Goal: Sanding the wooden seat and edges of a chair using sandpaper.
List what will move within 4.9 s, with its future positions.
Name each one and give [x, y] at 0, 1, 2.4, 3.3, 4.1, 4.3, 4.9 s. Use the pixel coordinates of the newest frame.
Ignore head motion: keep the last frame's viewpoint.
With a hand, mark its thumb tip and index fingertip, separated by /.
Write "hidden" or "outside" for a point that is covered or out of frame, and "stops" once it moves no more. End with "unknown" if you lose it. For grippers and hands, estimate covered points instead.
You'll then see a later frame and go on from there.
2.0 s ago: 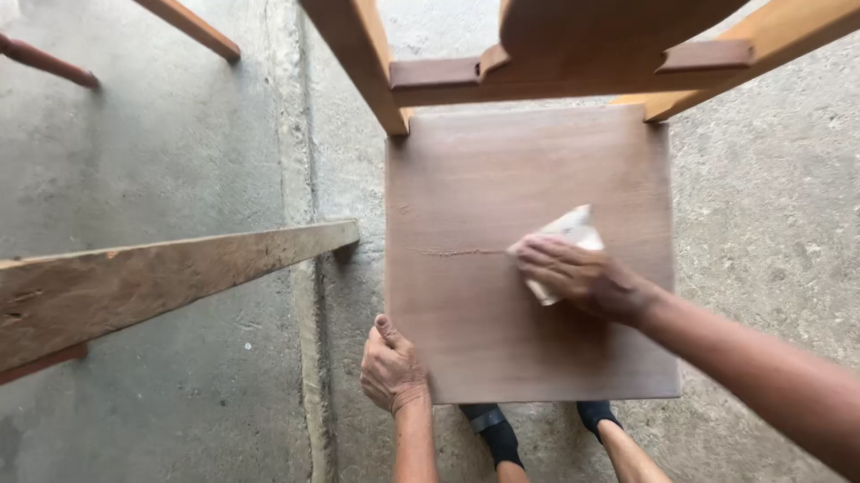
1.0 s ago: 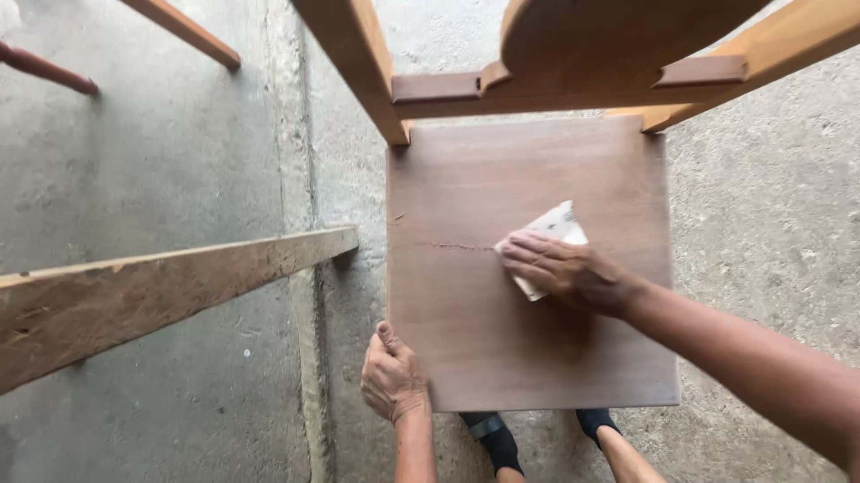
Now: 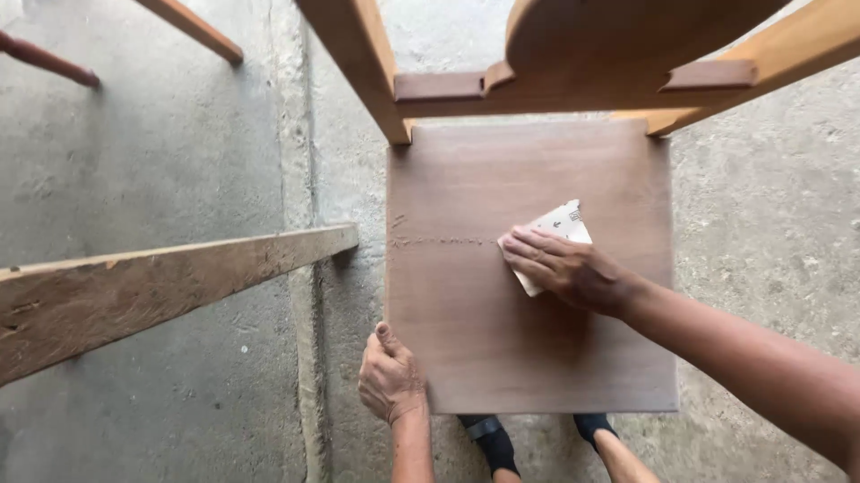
folded sandpaper with white backing: [546, 246] [593, 223] [597, 179] [568, 166] [473, 159] [564, 147] [469, 167]
left hand: [382, 322]/[390, 341] [387, 320]/[396, 343] [384, 277]/[381, 277] [393, 238]/[385, 256] [396, 230]/[387, 248] [397, 226]/[389, 247] [396, 234]/[384, 254]
right hand: [527, 268]/[503, 256] [476, 247]/[455, 228] [582, 193]/[563, 169] [556, 176]/[533, 152] [464, 169]/[442, 147] [542, 160]/[519, 134] [451, 177]/[434, 153]

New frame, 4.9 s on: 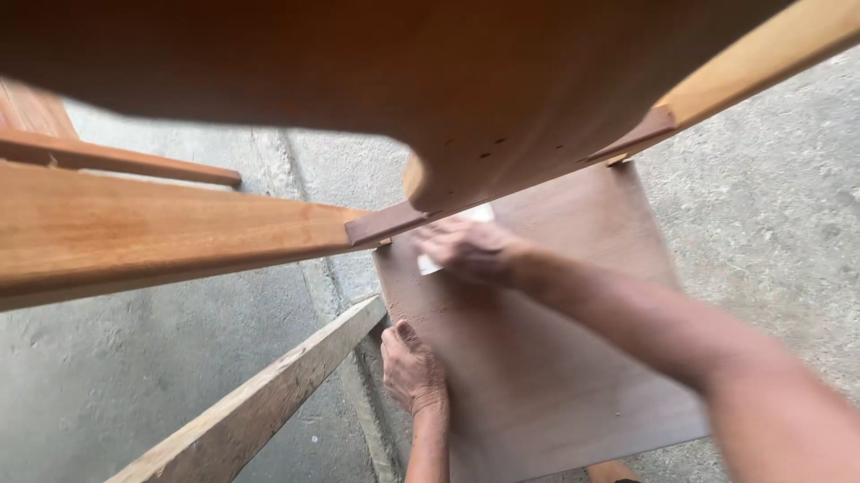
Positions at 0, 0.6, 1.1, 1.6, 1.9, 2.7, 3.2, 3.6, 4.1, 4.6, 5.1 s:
folded sandpaper with white backing: [453, 237] [508, 237] [466, 240] [469, 251] [442, 252] [519, 252] [480, 245] [507, 244] [461, 267] [437, 308] [411, 248]
left hand: [400, 319]/[400, 334] [396, 326]/[396, 340] [398, 324]/[399, 340] [392, 329]/[398, 343] [395, 327]/[395, 340] [400, 319]/[397, 328] [380, 322]/[366, 329] [378, 326]/[360, 334] [359, 336]/[345, 342] [421, 305]/[420, 299] [436, 277]/[437, 228]
right hand: [438, 252]/[417, 235] [494, 250]/[473, 239] [464, 255]/[441, 243] [459, 260]/[438, 252] [440, 257]/[423, 243] [444, 265]/[442, 238] [453, 244]/[463, 214] [456, 253]/[466, 225] [436, 274]/[444, 240] [485, 293]/[465, 290] [588, 310]/[622, 301]

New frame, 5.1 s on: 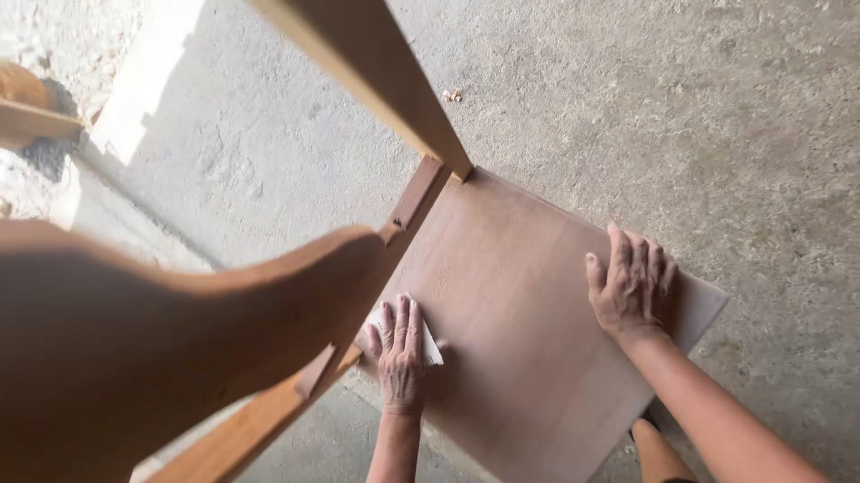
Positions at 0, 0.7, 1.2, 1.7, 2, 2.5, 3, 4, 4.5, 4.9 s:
folded sandpaper with white backing: [404, 334] [438, 238] [436, 233] [429, 253] [429, 245] [435, 233] [443, 220] [422, 289] [408, 297] [445, 226]
left hand: [442, 336]/[410, 302] [453, 236]/[443, 207] [446, 239]/[442, 212] [445, 237]/[443, 218] [440, 238]/[441, 218] [444, 234]/[443, 210] [447, 231]/[447, 213] [450, 301]/[447, 272] [433, 306]/[432, 279] [458, 228]/[459, 201]
right hand: [589, 257]/[613, 224] [592, 247]/[613, 215] [593, 251]/[614, 220] [595, 254]/[616, 223] [594, 251]/[616, 219] [600, 248]/[620, 217] [600, 249]/[621, 219] [602, 244]/[625, 212] [601, 242]/[624, 212] [603, 237]/[627, 207]

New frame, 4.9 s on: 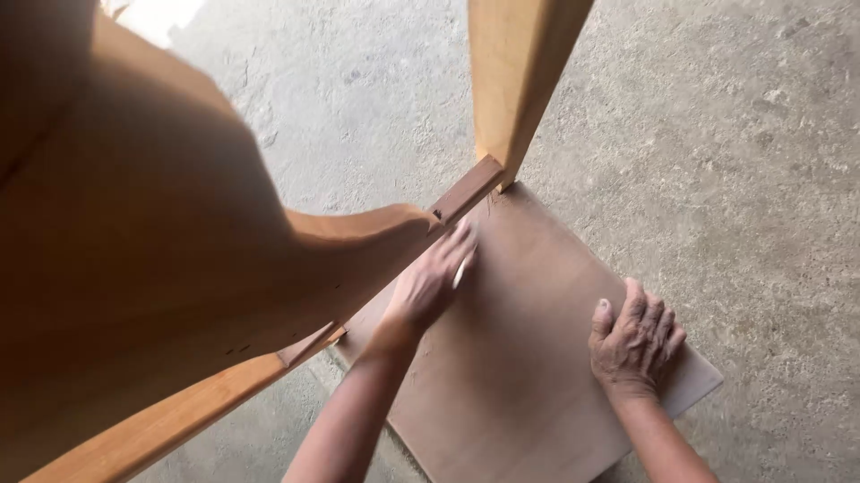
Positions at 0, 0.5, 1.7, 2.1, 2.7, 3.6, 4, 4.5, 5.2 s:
folded sandpaper with white backing: [453, 258] [444, 276] [439, 243] [439, 246] [443, 244] [415, 281] [394, 313] [393, 331] [474, 232]
left hand: [465, 263]/[472, 236] [463, 287]/[468, 263] [437, 270]/[442, 238] [450, 242]/[461, 213] [460, 259]/[471, 227] [439, 288]/[443, 261] [422, 323]/[425, 297] [423, 340]/[426, 312] [507, 238]/[504, 210]

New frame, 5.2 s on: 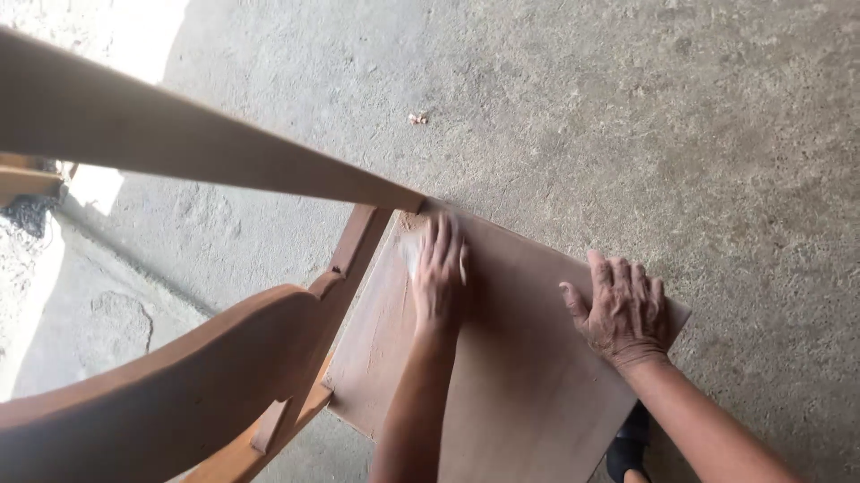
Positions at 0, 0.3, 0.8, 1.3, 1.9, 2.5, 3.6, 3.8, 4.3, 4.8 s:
folded sandpaper with white backing: [430, 251] [429, 324] [437, 314] [432, 316] [400, 294] [419, 254] [442, 240] [439, 271] [442, 254] [456, 228]
left hand: [463, 247]/[452, 220] [459, 326]/[456, 300] [467, 319]/[467, 291] [462, 323]/[460, 297] [421, 301]/[421, 273] [446, 264]/[441, 235] [471, 238]/[470, 214] [471, 275]/[468, 247] [471, 257]/[472, 232] [486, 237]/[487, 207]
right hand: [567, 286]/[594, 249] [562, 287]/[589, 255] [564, 285]/[593, 254] [562, 286]/[592, 254] [567, 288]/[597, 255] [574, 285]/[604, 256] [589, 277]/[613, 262] [590, 276]/[616, 260] [590, 271]/[613, 261] [592, 268]/[617, 254]

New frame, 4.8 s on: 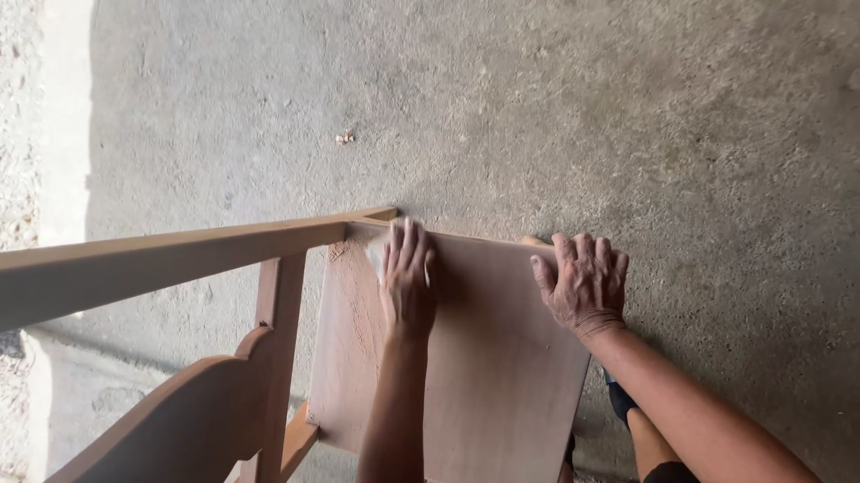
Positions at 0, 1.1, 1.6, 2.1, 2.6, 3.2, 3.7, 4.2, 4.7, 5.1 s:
folded sandpaper with white backing: [398, 254] [410, 271] [415, 289] [436, 263] [443, 229] [436, 307] [437, 313] [434, 300] [434, 299] [429, 282]
left hand: [429, 254]/[422, 225] [440, 276]/[439, 249] [446, 292]/[443, 265] [466, 260]/[459, 234] [475, 225]/[463, 201] [472, 303]/[455, 275] [471, 308]/[459, 280] [465, 296]/[456, 270] [470, 293]/[459, 267] [463, 278]/[453, 254]
right hand: [535, 259]/[558, 238] [538, 255]/[558, 232] [539, 245]/[560, 228] [548, 234]/[575, 239] [547, 217]/[563, 218] stops

